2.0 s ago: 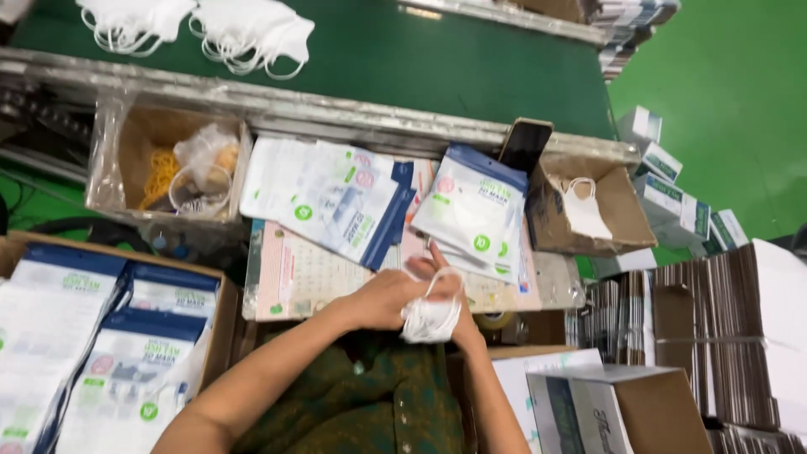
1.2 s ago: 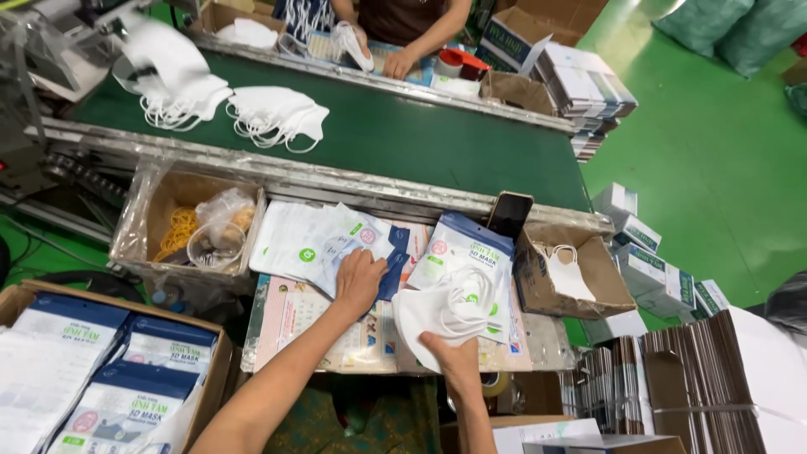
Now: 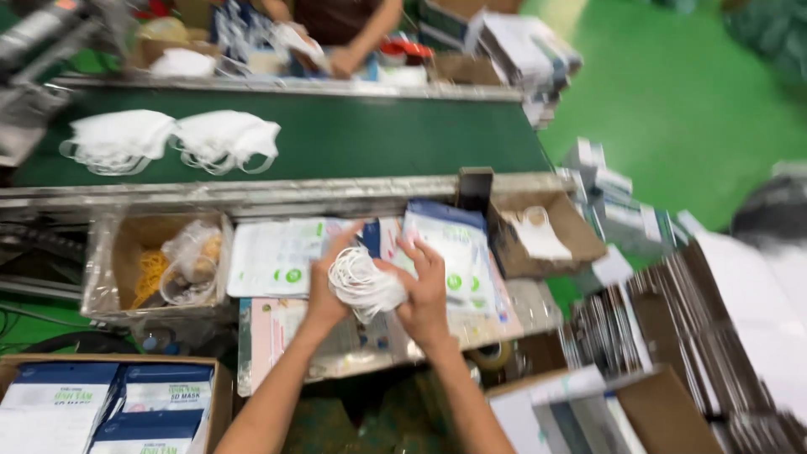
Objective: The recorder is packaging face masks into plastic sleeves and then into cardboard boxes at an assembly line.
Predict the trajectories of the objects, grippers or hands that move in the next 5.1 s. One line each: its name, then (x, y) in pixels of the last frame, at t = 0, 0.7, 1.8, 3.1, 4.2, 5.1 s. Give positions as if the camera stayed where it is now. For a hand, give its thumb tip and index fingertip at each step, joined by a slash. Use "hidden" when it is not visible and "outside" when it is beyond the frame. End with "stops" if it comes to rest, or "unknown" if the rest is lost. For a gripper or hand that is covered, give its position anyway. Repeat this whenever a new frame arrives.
blue and white mask pouch: (366, 309) (387, 322) (439, 248) (738, 383) (589, 397) hidden
stack of filled mask pouches: (451, 256) (451, 256) (438, 262) (729, 400) (573, 403) hidden
printed cardboard mask box: (618, 416) (618, 416) (618, 416) (609, 388) (587, 403) (560, 394)
left hand: (380, 279)/(361, 229) (414, 313)/(416, 293) (433, 240)/(387, 212) (572, 360)/(569, 311) (549, 385)/(551, 338) (558, 383)/(537, 331)
right hand: (396, 287)/(392, 262) (421, 320)/(415, 308) (442, 249)/(482, 234) (694, 410)/(738, 406) (614, 419)/(640, 388) (569, 434)/(591, 408)

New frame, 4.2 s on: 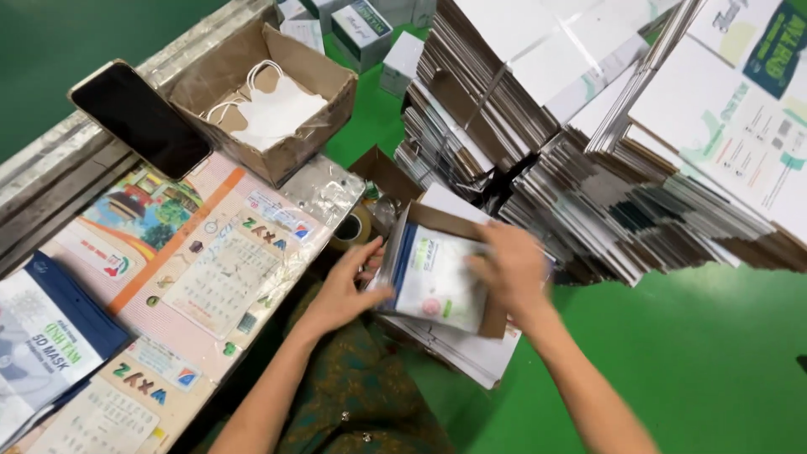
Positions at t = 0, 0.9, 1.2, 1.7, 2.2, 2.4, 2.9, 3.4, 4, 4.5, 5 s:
printed cardboard mask box: (441, 275) (424, 270) (429, 272) (443, 281) (436, 281) (438, 276) (449, 279) (440, 271) (444, 260) (420, 243) hidden
orange tape dispenser: (509, 290) (509, 290) (505, 280) (501, 281) (479, 274) (479, 269) (475, 275) (469, 264) (524, 431) (494, 363) (524, 348)
left hand: (394, 293)/(379, 237) (416, 263)/(378, 219) (416, 250)/(393, 217) (448, 246)/(457, 215) (446, 210)/(442, 228) (451, 208)/(448, 208) (429, 221)/(419, 225) (416, 223)/(417, 216) (425, 238)/(420, 216) (421, 279)/(438, 246) (453, 97)/(430, 51)
right hand: (469, 274)/(478, 230) (443, 306)/(450, 271) (480, 303)/(502, 290) (526, 313)/(522, 293) (493, 304)/(490, 281) (493, 305)/(491, 285) (486, 296)/(483, 285) (485, 284)/(481, 272) outside/(538, 431) (493, 394)/(505, 374) (529, 375)/(536, 358)

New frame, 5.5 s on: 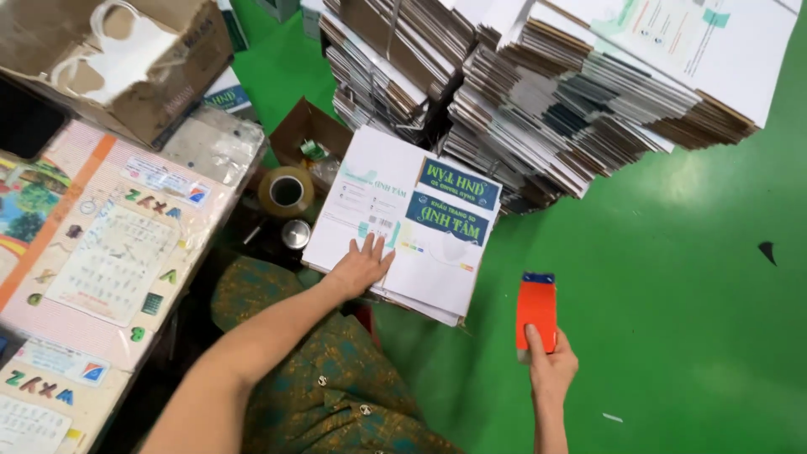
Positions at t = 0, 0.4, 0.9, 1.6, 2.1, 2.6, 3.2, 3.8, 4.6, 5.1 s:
orange tape dispenser: (536, 315) (464, 253) (448, 252) (448, 252) (448, 252) (443, 247) (511, 210) (368, 194) (366, 194) (579, 307)
printed cardboard mask box: (403, 221) (410, 193) (388, 216) (387, 225) (362, 221) (366, 213) (367, 214) (376, 232) stops
left hand: (370, 268)/(392, 242) (370, 214)/(374, 198) (381, 236)/(384, 209) (369, 163)/(366, 155) (373, 220)/(325, 130) (371, 189)/(328, 132) (370, 185)/(333, 137) (318, 156)/(339, 169) (327, 213)/(327, 185) (330, 224)/(321, 192)
right hand: (529, 327)/(536, 319) (448, 277)/(473, 259) (447, 158)/(474, 131) (436, 228)/(453, 159) (412, 196)/(404, 188) (428, 248)/(436, 218) (522, 237)/(530, 221) (411, 188)/(404, 174) (401, 191)/(398, 182) (622, 312)/(609, 296)

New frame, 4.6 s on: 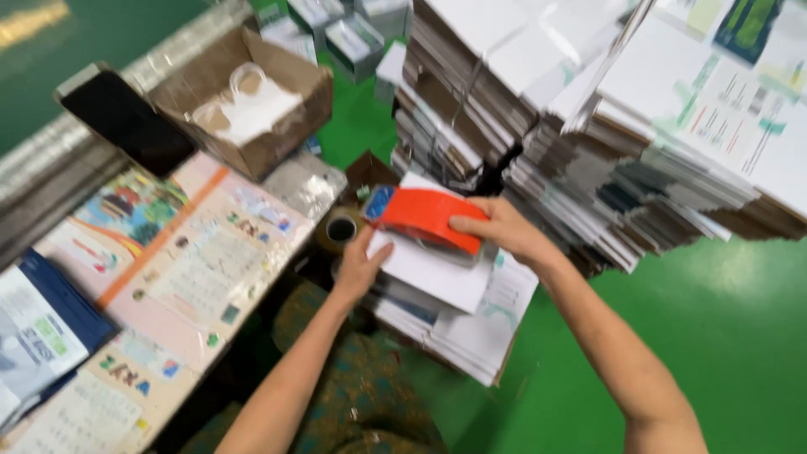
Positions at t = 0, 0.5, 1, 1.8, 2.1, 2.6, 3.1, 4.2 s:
orange tape dispenser: (429, 219) (620, 353) (516, 274) (489, 295) (489, 295) hidden hidden hidden
printed cardboard mask box: (431, 259) (433, 255) (442, 258) (429, 242) (421, 200) (380, 254) stops
stack of white masks: hidden hidden hidden hidden hidden outside (12, 99) (132, 265)
left hand: (383, 240)/(384, 217) (386, 249)/(380, 221) (418, 299)/(432, 235) (402, 291)/(409, 228) (377, 262)/(347, 222) (67, 116)/outside (11, 133)/outside (160, 310)/(140, 289)
right hand: (455, 222)/(450, 216) (666, 363)/(651, 347) (489, 298)/(506, 292) (498, 301)/(496, 279) (476, 255)/(488, 236) unknown

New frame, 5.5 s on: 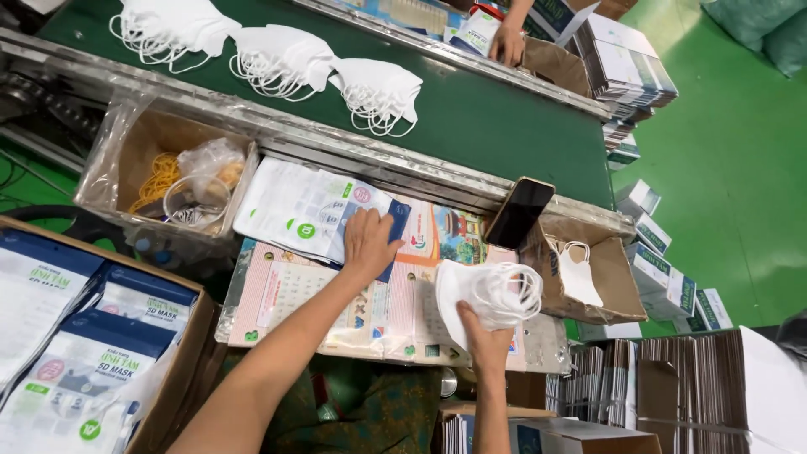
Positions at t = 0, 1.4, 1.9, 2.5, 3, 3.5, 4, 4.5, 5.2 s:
stack of white masks: (485, 296) (421, 278) (416, 284) hidden hidden hidden hidden hidden hidden
stack of white masks: (377, 95) (377, 95) (377, 95) (377, 95) (377, 95) (486, 119) (490, 135) (598, 425) (422, 327)
blue and white mask pouch: (328, 217) (390, 262) (372, 315) (485, 352) (500, 336) (489, 302) (498, 301) stops
blue and white mask pouch: hidden (405, 319) (407, 294) (409, 266) stops
left hand: (403, 239)/(391, 223) (422, 271)/(426, 221) (412, 309)/(424, 276) (479, 339)/(484, 323) (501, 327)/(503, 324) (519, 160)/(497, 108) (463, 145)/(463, 134) (407, 281)/(424, 252) (404, 343)/(399, 289)
right hand: (459, 307)/(472, 291) (436, 288)/(436, 272) (429, 317)/(429, 310) (498, 353)/(513, 335) (506, 339)/(511, 338) (488, 314)/(546, 292) (520, 316)/(542, 302) (520, 327)/(533, 293) (417, 343)/(457, 297)

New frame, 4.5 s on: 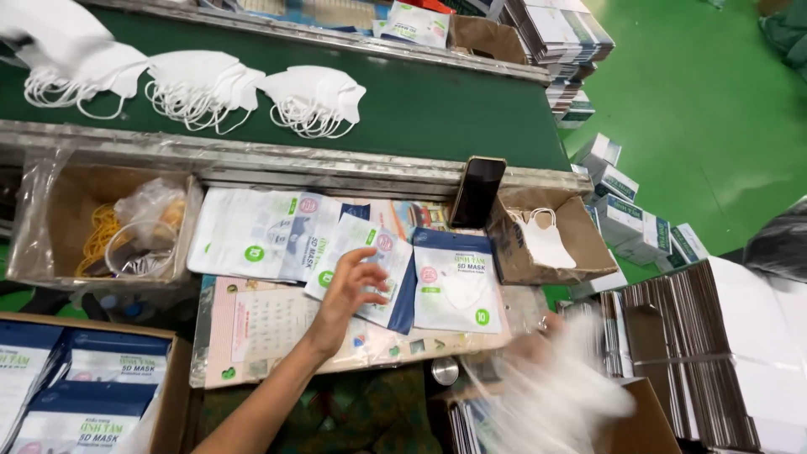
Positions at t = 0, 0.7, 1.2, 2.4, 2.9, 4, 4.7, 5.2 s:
stack of white masks: (555, 385) (389, 325) (393, 357) (427, 296) (414, 304) hidden hidden hidden
blue and white mask pouch: (363, 269) (363, 269) (363, 269) (343, 284) (380, 321) (411, 332) (467, 286) (472, 270)
blue and white mask pouch: hidden hidden hidden hidden (358, 286) (358, 286) (380, 286) (316, 240)
left hand: (367, 284)/(383, 252) (381, 344)/(366, 293) (394, 359)/(399, 336) (373, 289)/(373, 287) (405, 308)/(416, 250) (428, 328)/(427, 317) (424, 326)/(411, 283) (374, 192)/(349, 180)
right hand: (486, 305)/(496, 269) (395, 340)/(425, 288) (381, 351)/(387, 304) (404, 303)/(413, 289) (417, 321)/(411, 298) (439, 329)/(447, 314) (472, 291)/(517, 251) (478, 278)/(490, 260)

